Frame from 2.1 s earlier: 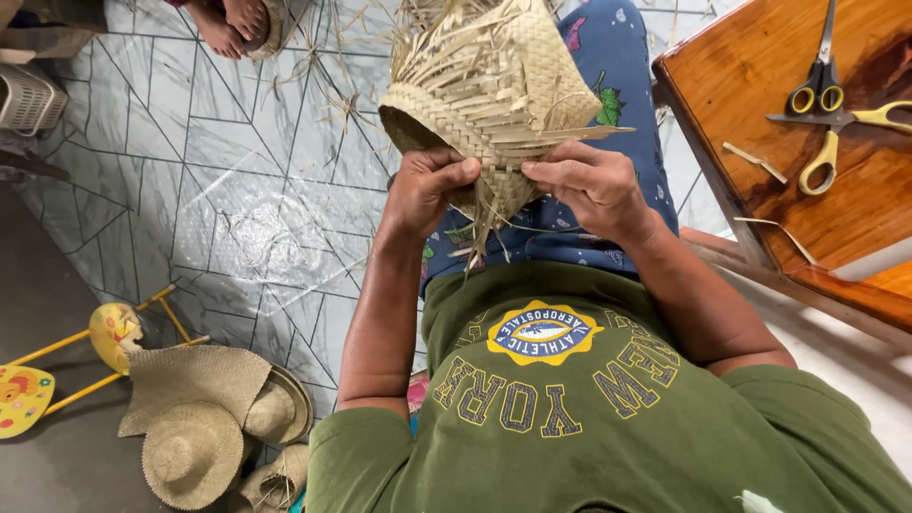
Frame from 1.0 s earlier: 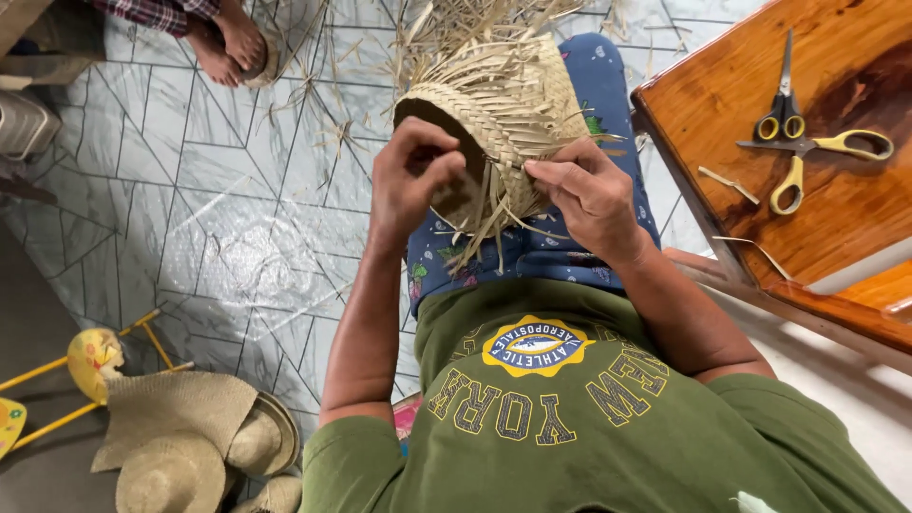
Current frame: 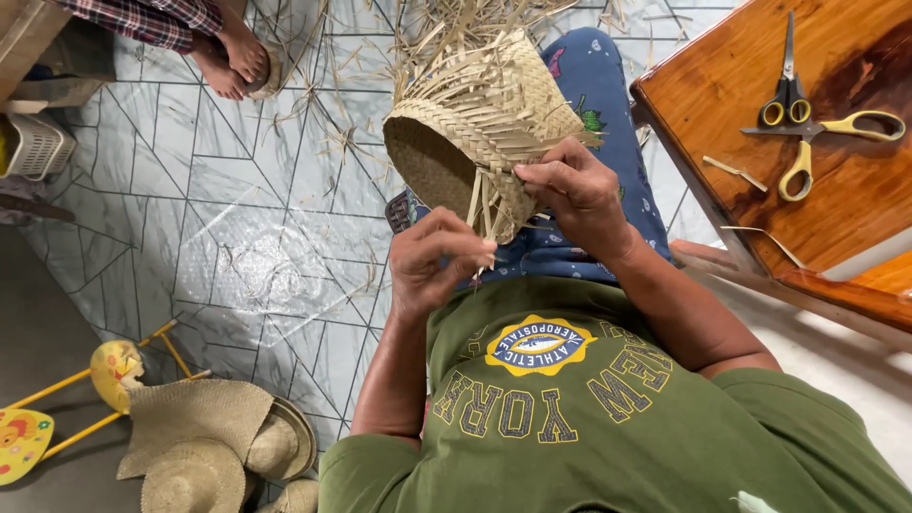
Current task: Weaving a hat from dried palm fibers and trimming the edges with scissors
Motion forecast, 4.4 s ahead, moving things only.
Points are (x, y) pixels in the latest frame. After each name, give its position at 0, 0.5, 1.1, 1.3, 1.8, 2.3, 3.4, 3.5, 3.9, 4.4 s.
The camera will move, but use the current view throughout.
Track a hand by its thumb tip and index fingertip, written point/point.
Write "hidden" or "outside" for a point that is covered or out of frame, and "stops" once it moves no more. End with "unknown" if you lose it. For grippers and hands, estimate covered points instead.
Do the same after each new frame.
unfinished woven palm hat: (480, 128) (475, 134) (475, 136) (513, 124) (526, 106) (478, 117) (478, 125) (477, 125) (477, 128) (487, 128)
black-handled scissors: (788, 83) (788, 83) (788, 83) (788, 83) (788, 83) (762, 88) (562, 200) (562, 200) (708, 100) (760, 116)
left hand: (488, 257)/(491, 252) (466, 188)/(462, 188) (461, 184)/(458, 180) (456, 202)/(454, 200) (492, 163)/(486, 160) (512, 136)/(508, 137) (531, 149)/(524, 143) (530, 150)/(523, 144) (496, 167)/(490, 156) (492, 216)/(487, 207)
right hand: (525, 180)/(517, 170) (525, 179)/(512, 166) (525, 181)/(510, 166) (575, 193)/(574, 154) (808, 125)/(798, 126) (756, 121)/(765, 100) (568, 229)/(567, 187) (566, 227)/(567, 187) (696, 123)/(710, 104) (773, 140)/(782, 132)

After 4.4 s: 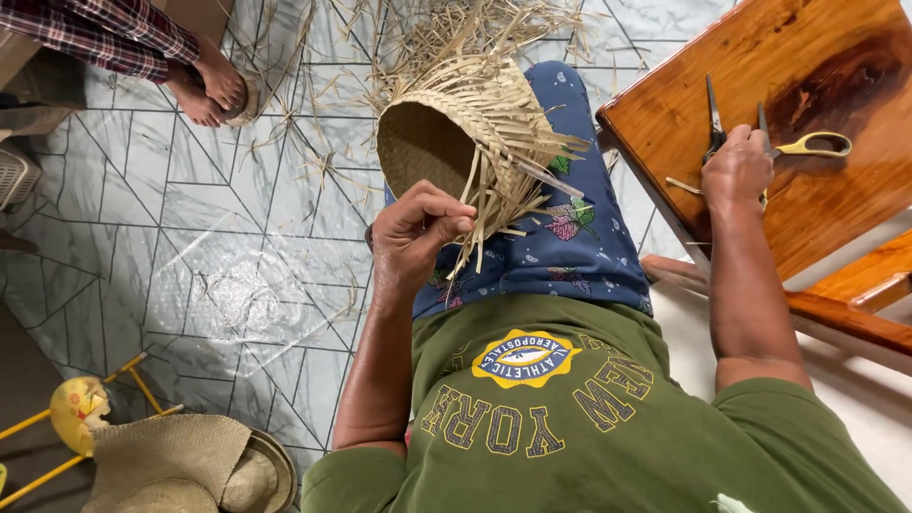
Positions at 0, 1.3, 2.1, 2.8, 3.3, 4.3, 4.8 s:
unfinished woven palm hat: (463, 138) (440, 149) (442, 154) (444, 159) (449, 161) stops
pen-shaped weaving tool with wire tip: (549, 178) (494, 191) (488, 208) (495, 215) stops
left hand: (470, 223)/(465, 215) (440, 201)/(435, 196) (423, 199)/(412, 193) (439, 230)/(434, 212) (427, 205)/(411, 192) (434, 208)/(413, 194) (444, 210)/(434, 217)
right hand: (728, 153)/(735, 146) (512, 197)/(499, 180) (506, 210)/(493, 198) (519, 219)/(509, 207) (514, 219)/(503, 206) (514, 226)/(505, 212) (524, 224)/(496, 216)

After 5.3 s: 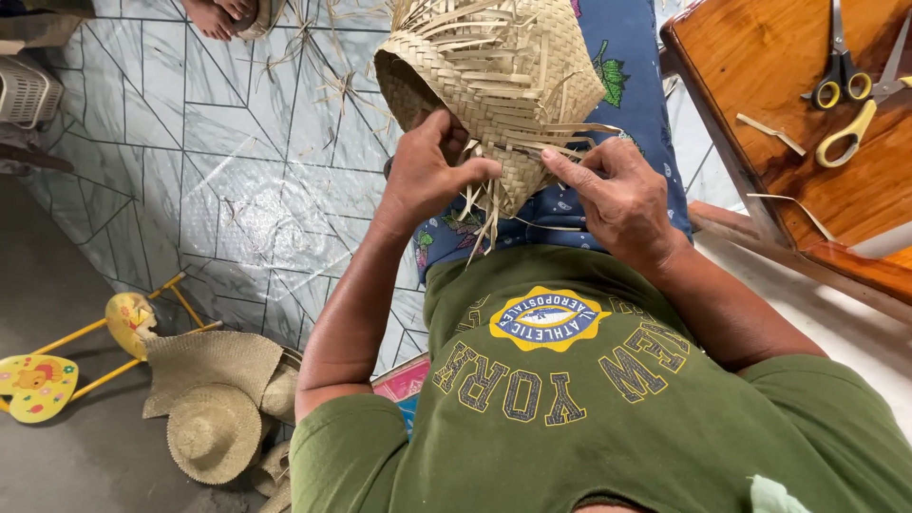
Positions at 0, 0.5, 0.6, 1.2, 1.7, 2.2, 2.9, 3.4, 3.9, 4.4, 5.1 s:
unfinished woven palm hat: (489, 88) (490, 87) (490, 86) (496, 90) (494, 82) (484, 86) (498, 89) (497, 95) (524, 101) (506, 78) (505, 112)
pen-shaped weaving tool with wire tip: (550, 154) (542, 157) (543, 158) (549, 161) (571, 159) (604, 161) (581, 208) (575, 197) (506, 249) (588, 190) (517, 112)
left hand: (509, 176)/(466, 153) (470, 157)/(461, 147) (466, 156)/(457, 149) (473, 109)/(461, 141) (460, 95)/(452, 130) (438, 100)/(432, 129) (478, 110)/(464, 140) (489, 122)/(465, 148) (525, 152)/(500, 152) (518, 155)/(495, 144) (488, 196)/(453, 137)
right hand: (580, 171)/(541, 153) (573, 174)/(534, 154) (570, 175)/(534, 156) (564, 184)/(534, 156) (589, 181)/(554, 160) (644, 168)/(607, 153) (594, 208)/(577, 202) (604, 187)/(579, 198) (527, 251)/(505, 241) (593, 196)/(577, 198) (502, 147)/(520, 105)

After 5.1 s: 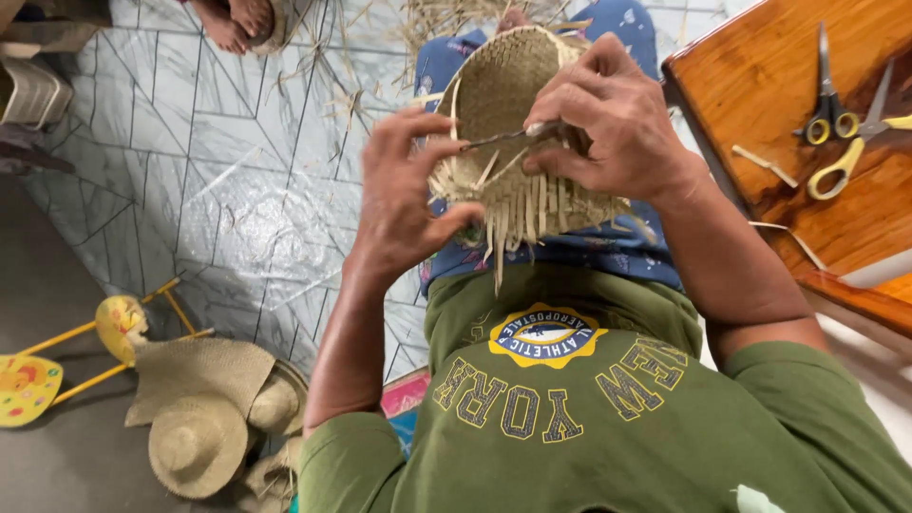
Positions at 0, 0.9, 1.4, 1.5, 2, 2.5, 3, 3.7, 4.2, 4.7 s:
unfinished woven palm hat: (522, 131) (521, 123) (525, 120) (526, 119) (526, 122) (527, 124) (522, 121) (526, 114) (532, 104) (531, 102)
pen-shaped weaving tool with wire tip: (533, 131) (496, 181) (505, 143) (502, 148) (500, 167) (504, 179) (511, 197) (514, 179) (526, 165) (532, 156)
left hand: (502, 210)/(470, 153) (448, 182)/(442, 182) (454, 182)/(454, 172) (453, 182)/(451, 171) (452, 191)/(440, 197) (453, 180)/(440, 192) (455, 205)/(450, 214) (459, 200)/(456, 197) (492, 203)/(472, 189) (485, 200)/(477, 196)
right hand: (518, 164)/(537, 125) (497, 165)/(505, 157) (497, 144)/(508, 129) (495, 147)/(505, 132) (493, 159)/(505, 147) (509, 159)/(503, 159) (501, 168)/(501, 167) (500, 154)/(503, 147) (527, 138)/(520, 134) (525, 134)/(520, 132)

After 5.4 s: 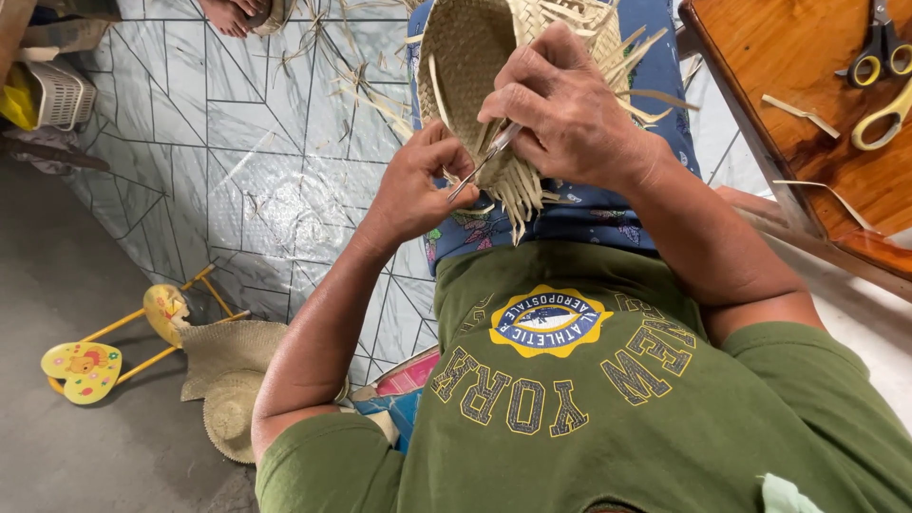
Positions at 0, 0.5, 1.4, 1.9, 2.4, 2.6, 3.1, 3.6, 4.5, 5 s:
unfinished woven palm hat: (513, 83) (514, 83) (508, 88) (502, 88) (495, 82) (506, 67) (503, 73) (506, 70) (555, 56) (587, 44)
pen-shaped weaving tool with wire tip: (499, 143) (505, 142) (547, 169) (556, 156) (500, 101) (527, 107) (554, 97) (565, 87) (722, 85) (780, 92)
left hand: (471, 194)/(463, 184) (483, 185)/(472, 168) (487, 179)/(459, 166) (483, 178)/(471, 166) (455, 149)/(460, 139) (455, 119)/(459, 133) (447, 99)/(458, 102) (466, 103)/(471, 96) (673, 155)/(672, 103) (694, 144)/(725, 99)
right hand: (511, 113)/(485, 114) (509, 113)/(490, 105) (555, 163)/(550, 156) (575, 145)/(545, 135) (503, 93)/(481, 79) (520, 93)/(503, 78) (519, 126)/(531, 84) (534, 103)/(542, 65) (691, 73)/(692, 62) (769, 77)/(759, 67)

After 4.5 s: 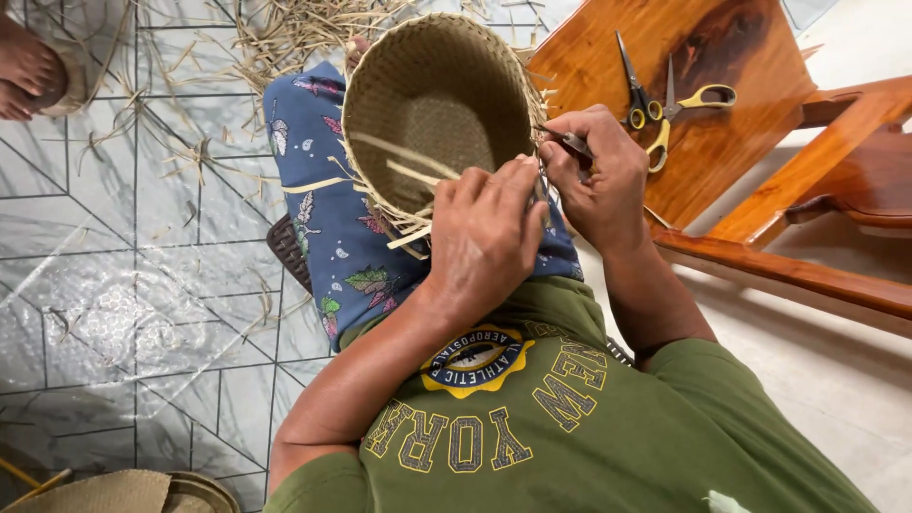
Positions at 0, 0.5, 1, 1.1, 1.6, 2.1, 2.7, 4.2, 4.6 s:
unfinished woven palm hat: (442, 125) (465, 115) (470, 114) (474, 110) (460, 103) (441, 117) (440, 115) (425, 125) (432, 117)
pen-shaped weaving tool with wire tip: (569, 143) (606, 146) (634, 120) (632, 119) (595, 129) (569, 125) (556, 113) (496, 156) (506, 183)
left hand: (547, 196)/(539, 157) (560, 186)/(573, 152) (567, 175)/(580, 146) (564, 173)/(580, 148) (543, 179)/(546, 142) (532, 190)/(509, 166) (509, 176)/(507, 167) (434, 178)/(440, 164) (428, 199)/(435, 203)
right hand: (546, 135)/(545, 127) (597, 135)/(589, 129) (604, 136)/(602, 148) (607, 141)/(604, 150) (550, 149)/(562, 135) (535, 148)/(539, 143) (528, 144)/(528, 140) (481, 142)/(450, 107) (483, 166)/(464, 151)

